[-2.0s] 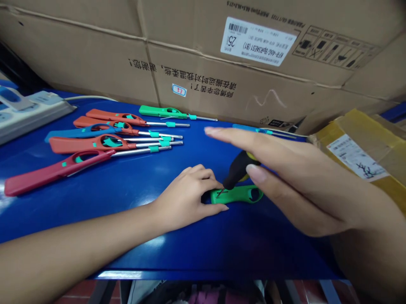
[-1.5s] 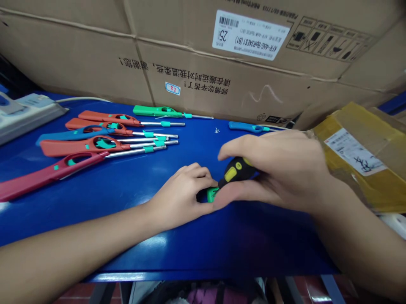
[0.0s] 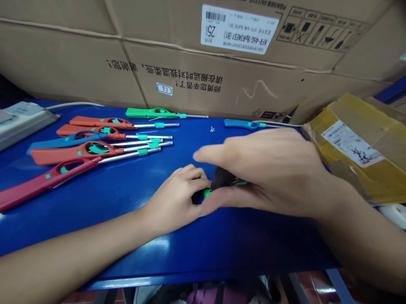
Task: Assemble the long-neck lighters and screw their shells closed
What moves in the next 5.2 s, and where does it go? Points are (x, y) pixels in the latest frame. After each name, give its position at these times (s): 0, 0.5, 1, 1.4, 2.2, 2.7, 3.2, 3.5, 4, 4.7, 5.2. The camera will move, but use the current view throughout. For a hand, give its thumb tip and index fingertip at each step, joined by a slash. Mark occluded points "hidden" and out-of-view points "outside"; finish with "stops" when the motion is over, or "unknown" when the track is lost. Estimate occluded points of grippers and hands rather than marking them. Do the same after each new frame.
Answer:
black and yellow screwdriver: (222, 177) (218, 185) (216, 172) (214, 180) (222, 172) (216, 177) (218, 180) (222, 176) (221, 159) (262, 145) (234, 147)
green long-neck lighter: (209, 193) (210, 197) (234, 188) (220, 195) (216, 198) (215, 197) (212, 199) (210, 200) (212, 194) (228, 188) (216, 187)
left hand: (220, 203)/(214, 197) (220, 200)/(218, 193) (221, 202)/(218, 192) (219, 200)/(220, 190) (220, 201)/(212, 194) (218, 197)/(218, 190) (215, 198)/(218, 190) (218, 197)/(219, 189) (217, 196)/(219, 186) (210, 198)/(210, 190) (204, 200)/(206, 183)
right hand: (212, 194)/(193, 160) (217, 193)/(178, 174) (213, 196)/(194, 167) (224, 186)/(184, 172) (216, 181)/(189, 159) (219, 185)/(181, 170) (212, 194)/(197, 180) (221, 176)/(196, 166) (223, 175)/(189, 177) (251, 156)/(229, 113) (240, 152)/(239, 146)

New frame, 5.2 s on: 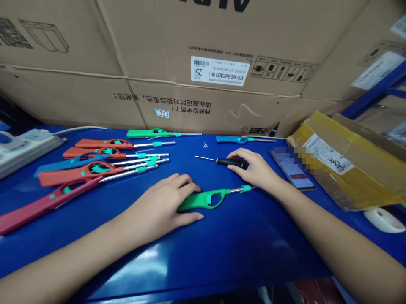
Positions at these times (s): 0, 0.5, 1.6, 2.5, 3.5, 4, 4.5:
green long-neck lighter: (208, 199) (205, 180) (210, 192) (210, 192) (207, 213) (206, 211) (220, 158)
left hand: (197, 212)/(199, 196) (197, 183)/(195, 190) (205, 197)/(195, 208) (206, 198)/(203, 200) (213, 225)/(215, 205) (212, 223)/(215, 202) (216, 170)/(221, 156)
right hand: (229, 166)/(228, 160) (246, 177)/(240, 174) (231, 194)/(224, 192) (229, 196)/(223, 197) (231, 204)/(222, 207) (225, 205)/(223, 207) (235, 181)/(229, 180)

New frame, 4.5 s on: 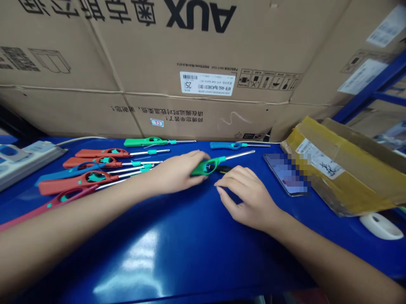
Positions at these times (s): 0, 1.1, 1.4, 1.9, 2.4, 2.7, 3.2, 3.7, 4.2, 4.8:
green long-neck lighter: (209, 165) (232, 152) stops
red lighter shell base half: (54, 204) (67, 196) (92, 207) (184, 226) (198, 214) (190, 214) (191, 211) (195, 213) stops
red lighter shell cover half: (54, 201) (67, 190) (90, 203) (183, 223) (198, 210) (193, 192) (193, 183) stops
teal plastic trigger: hidden hidden hidden hidden hidden (199, 207) (199, 207) (203, 206) (210, 199) (209, 195)
clear fuel tank: hidden hidden hidden hidden hidden (179, 215) (179, 215) (179, 215) (189, 210) (188, 200)
metal nozzle tube with teal collar: (121, 179) (124, 181) (138, 183) (233, 227) (239, 202) (230, 209) (234, 205) (236, 192) (244, 186) (244, 195)
left hand: (205, 178)/(210, 163) (100, 199)/(93, 188) (109, 206)/(113, 198) (198, 230)/(204, 218) (191, 224)/(201, 203) (185, 194)/(192, 191) (185, 219)/(186, 207) (188, 223)/(192, 211) (191, 214)/(189, 213) (189, 208)/(189, 200)
right hand: (220, 188)/(215, 188) (233, 174)/(220, 167) (236, 172)/(227, 165) (224, 202)/(213, 193) (228, 211)/(226, 206) (219, 191)/(224, 198) (228, 218)/(229, 208) (231, 196)/(232, 199) (236, 189)/(238, 191) (239, 199)/(237, 196)

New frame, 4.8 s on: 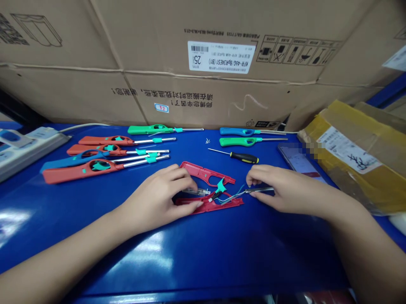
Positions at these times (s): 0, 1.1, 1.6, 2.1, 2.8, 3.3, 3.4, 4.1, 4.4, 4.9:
red lighter shell base half: (208, 205) (212, 215) (213, 215) (212, 215) (210, 218) (210, 218) (210, 218) (212, 216) (211, 213) (215, 215)
teal plastic trigger: (220, 187) hidden (228, 181) (228, 181) (229, 181) (230, 178) (224, 186) (235, 192) (235, 190) (239, 184)
clear fuel tank: (198, 192) (203, 192) (203, 192) (203, 192) (195, 190) (195, 184) stops
metal nozzle tube with teal collar: (261, 189) (274, 187) (256, 196) (269, 187) (290, 189) stops
small black igniter with wires: (213, 197) (222, 206) (222, 210) (220, 187) (217, 190) (217, 190) (217, 190) (217, 190) (217, 190) (221, 189)
left hand: (199, 201)/(198, 192) (208, 228)/(210, 212) (206, 228)/(210, 212) (206, 229)/(210, 213) (195, 192)/(195, 191) (194, 185)/(190, 190) (197, 193)/(192, 200) (209, 231)/(215, 209) (205, 220)/(211, 202) (221, 194)/(224, 185)
right hand: (254, 193)/(252, 189) (226, 192)/(228, 196) (245, 204)/(244, 205) (248, 187)/(249, 191) (230, 186)/(229, 180) (232, 182)/(226, 176) (229, 187)/(221, 181) (235, 194)/(229, 190) (239, 196)/(224, 182) (241, 192)/(238, 183)

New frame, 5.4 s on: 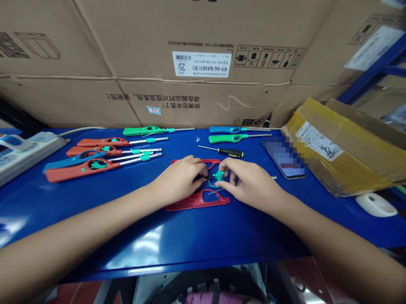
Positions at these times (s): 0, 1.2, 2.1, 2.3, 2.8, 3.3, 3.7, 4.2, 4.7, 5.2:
teal plastic trigger: (219, 176) (218, 192) (228, 179) (228, 181) (226, 167) (225, 163) (221, 166) (218, 170) (214, 176) (212, 184)
small black igniter with wires: (209, 177) (200, 195) (197, 186) (196, 186) (197, 187) stops
left hand: (203, 178)/(206, 179) (194, 198)/(199, 197) (191, 188)/(193, 188) (190, 187)/(192, 187) (190, 191)/(193, 188) (192, 192)/(194, 189) stops
right hand: (220, 182)/(221, 174) (219, 202)/(214, 196) (225, 184)/(224, 183) (226, 186)/(226, 185) (221, 174)/(219, 168) (221, 167)/(214, 167) (221, 163)/(216, 175) (219, 171)/(212, 173) (214, 184)/(212, 177) (212, 194)/(210, 185)

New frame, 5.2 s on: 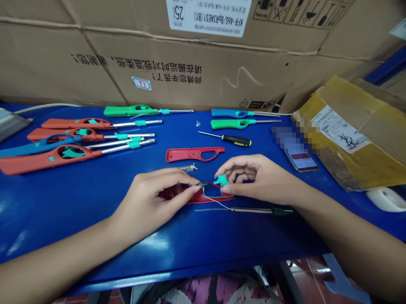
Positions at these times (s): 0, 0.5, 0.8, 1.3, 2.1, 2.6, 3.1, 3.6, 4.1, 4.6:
red lighter shell base half: (200, 196) (200, 196) (200, 196) (200, 196) (200, 196) (200, 196) (200, 196) (200, 196) (191, 197) (196, 195)
teal plastic trigger: (222, 180) (217, 188) (213, 190) (213, 191) (213, 194) (212, 191) (210, 192) (207, 191) stops
left hand: (197, 189)/(200, 187) (199, 192)/(203, 190) (200, 194)/(203, 191) (201, 195)/(204, 192) (201, 196)/(205, 194) (200, 193)/(204, 193) (200, 189)/(203, 189) (197, 190)/(203, 188) (196, 205)/(200, 191) (195, 202)/(198, 192)
right hand: (221, 193)/(217, 180) (215, 199)/(210, 187) (213, 201)/(206, 188) (213, 203)/(203, 190) (212, 204)/(200, 190) (210, 200)/(204, 188) (210, 203)/(202, 191) (210, 199)/(205, 191) (207, 195)/(199, 188) (210, 191)/(205, 182)

